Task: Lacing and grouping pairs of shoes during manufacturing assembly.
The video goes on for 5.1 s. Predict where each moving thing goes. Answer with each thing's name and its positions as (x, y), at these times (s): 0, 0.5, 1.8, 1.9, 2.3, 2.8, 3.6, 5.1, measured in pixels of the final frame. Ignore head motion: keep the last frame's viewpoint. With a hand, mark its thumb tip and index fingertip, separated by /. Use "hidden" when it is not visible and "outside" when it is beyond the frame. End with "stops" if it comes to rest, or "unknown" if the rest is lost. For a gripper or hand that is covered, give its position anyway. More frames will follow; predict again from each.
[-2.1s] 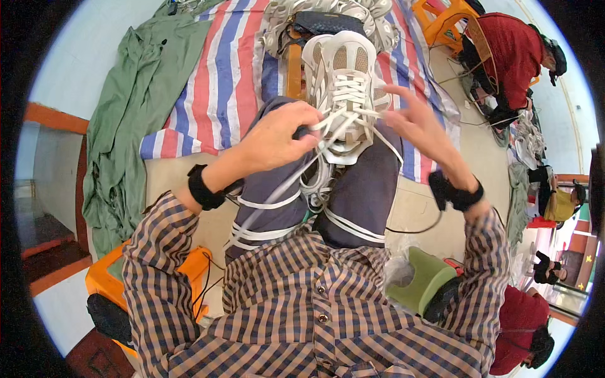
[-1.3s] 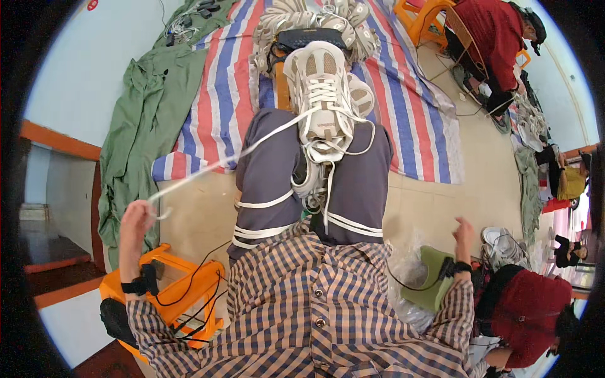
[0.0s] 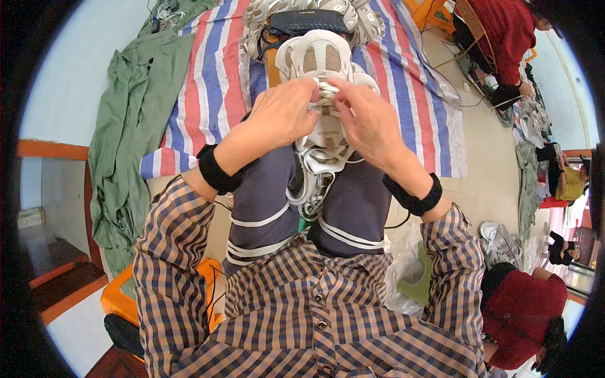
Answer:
white and beige sneaker upper pair: (322, 96) (322, 99) (327, 100) (326, 98) (323, 99) (313, 98) (321, 99) (335, 115)
white shoelace: (324, 92) (319, 96) (373, 117) (376, 117) (337, 114) (285, 105) (268, 125) (332, 121)
left hand: (309, 109)/(311, 95) (307, 107)/(306, 98) (319, 107)/(310, 104) (312, 111)/(299, 109) (304, 117)/(293, 108) (213, 144)/(208, 141) (127, 216)/(140, 226) (279, 151)/(291, 127)
right hand: (343, 110)/(335, 84) (332, 112)/(325, 80) (521, 150)/(528, 131) (535, 169)/(540, 157) (401, 159)/(409, 136) (337, 112)/(342, 79) (347, 109)/(351, 86) (349, 157)/(362, 127)

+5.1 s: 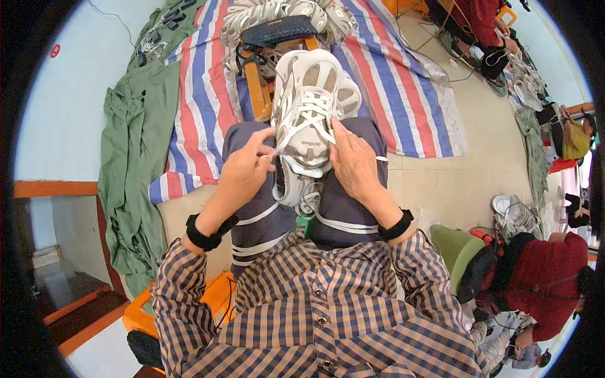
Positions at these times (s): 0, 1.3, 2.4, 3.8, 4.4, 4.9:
white shoelace: (307, 118) (308, 113) (296, 127) (321, 112) (293, 154) (293, 157)
left hand: (263, 156)/(270, 132) (306, 119)/(305, 108) (286, 100)/(288, 115) (171, 176)/(177, 186) (240, 283)/(248, 288) (233, 301)/(239, 307)
right hand: (332, 149)/(336, 117) (310, 136)/(315, 98) (332, 118)/(327, 86) (506, 164)/(492, 145) (447, 205)/(448, 195) (339, 116)/(329, 94)

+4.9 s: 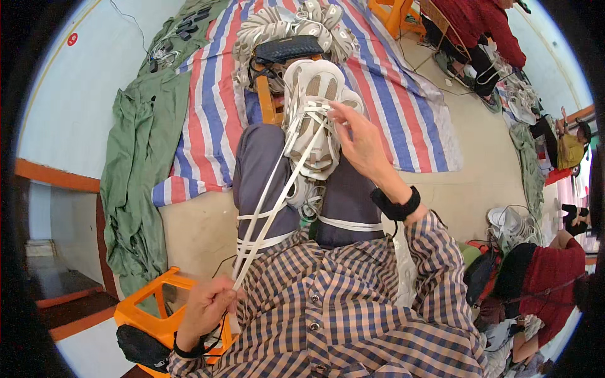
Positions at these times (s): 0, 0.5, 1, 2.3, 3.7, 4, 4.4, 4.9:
white shoelace: (302, 156) (298, 170) (299, 166) (336, 125) (307, 120) (280, 129) (298, 147) (283, 156)
left hand: (235, 292)/(240, 300) (243, 296)/(246, 306) (241, 283)/(245, 276) (307, 122)/(311, 105) (254, 126)/(240, 130) (169, 202)/(165, 210) (227, 272)/(229, 274) (189, 295)/(207, 301)
right hand: (342, 125)/(335, 105) (332, 125)/(321, 101) (328, 109)/(323, 87) (394, 158)/(391, 145) (353, 172)/(347, 163) (366, 175)/(358, 167) (358, 178)/(350, 171) (346, 178)/(339, 171)

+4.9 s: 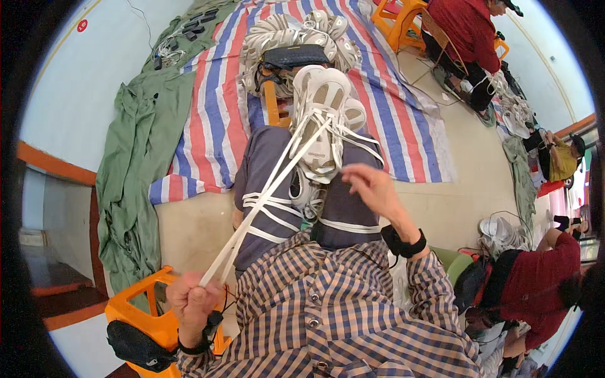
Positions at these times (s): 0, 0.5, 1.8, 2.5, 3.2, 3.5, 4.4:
white and beige sneaker upper pair: (321, 121) (322, 123) (321, 124) (329, 131) (322, 125) stops
white shoelace: (298, 156) (304, 157) (305, 150) (298, 167) (315, 121) stops
left hand: (196, 288)/(213, 296) (227, 281)/(227, 286) (301, 219)/(309, 217) (302, 207)/(295, 191) (291, 195)/(283, 186) (287, 194)/(283, 185) (295, 201)/(292, 188)
right hand: (350, 183)/(343, 176) (343, 128)/(347, 104) (332, 152)/(344, 122) (355, 145)/(338, 144) (352, 155)/(347, 161) (347, 150)/(345, 157) (350, 149)/(344, 153)

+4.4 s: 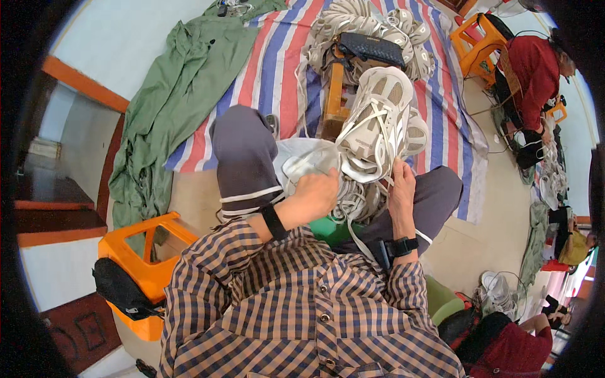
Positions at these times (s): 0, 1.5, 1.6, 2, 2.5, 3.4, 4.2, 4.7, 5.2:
white and beige sneaker upper pair: (374, 125) (347, 107) (347, 104) (353, 109) (335, 106) (368, 118) (338, 106) (332, 104) (321, 120)
white and beige sneaker upper pair: (415, 132) (415, 132) (415, 132) (415, 132) (415, 132) (413, 125) (392, 136) (396, 132) (402, 111)
white shoelace: (371, 117) hidden (333, 102) (334, 116) (313, 133) hidden (327, 93) (317, 94) hidden
bundle of nested sneaker uppers: (345, 192) (344, 197) (344, 197) (344, 197) (344, 197) (326, 181) (356, 182) stops
left hand: (327, 193)/(328, 179) (388, 152)/(393, 146) (384, 145)/(390, 139) (379, 173)/(382, 165) (354, 173)/(361, 164) (291, 182)/(289, 165) (337, 133)/(333, 127) (336, 130)/(333, 124) (326, 125)/(326, 117)
right hand: (397, 160)/(390, 161) (383, 142)/(382, 142) (389, 145)/(387, 141) (388, 143)/(382, 135) (360, 146)/(356, 143) (406, 135)/(400, 126) (380, 165)/(382, 163) (366, 164)/(373, 154) (399, 105)/(402, 100)

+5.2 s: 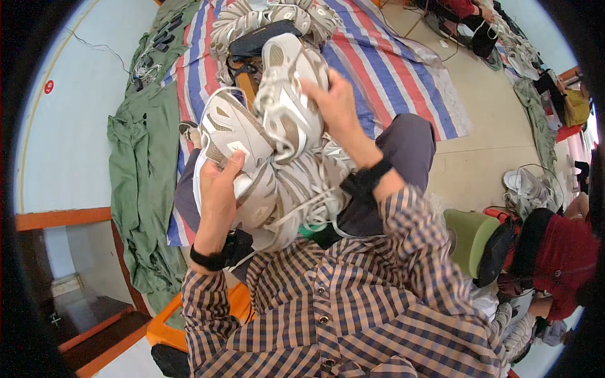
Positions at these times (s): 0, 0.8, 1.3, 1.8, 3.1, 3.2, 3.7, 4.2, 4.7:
white and beige sneaker upper pair: (236, 149) (261, 125) (226, 150) (154, 167) (198, 258) (194, 256) (195, 261) (200, 263) (200, 266)
white and beige sneaker upper pair: (291, 94) (277, 101) (248, 128) (210, 151) (219, 162) (206, 172) (171, 196) (185, 187) (186, 191)
white shoelace: hidden hidden hidden hidden (174, 272) (174, 267) (171, 255) (164, 258) (165, 261)
left hand: (241, 152)/(241, 141) (302, 153)/(293, 125) (259, 214)/(232, 194) (230, 266)/(212, 244) (241, 311)/(229, 284) (237, 305)/(219, 269) (239, 284)/(224, 254) (247, 284)/(231, 275) (222, 283)/(220, 277)
right hand: (301, 83)/(305, 74) (303, 80)/(298, 87) (243, 122)/(256, 116) (179, 256)/(194, 229) (235, 133)/(230, 116) (220, 149)/(209, 135) (199, 192)/(186, 195) (201, 152)/(199, 143) (259, 119)/(241, 110)

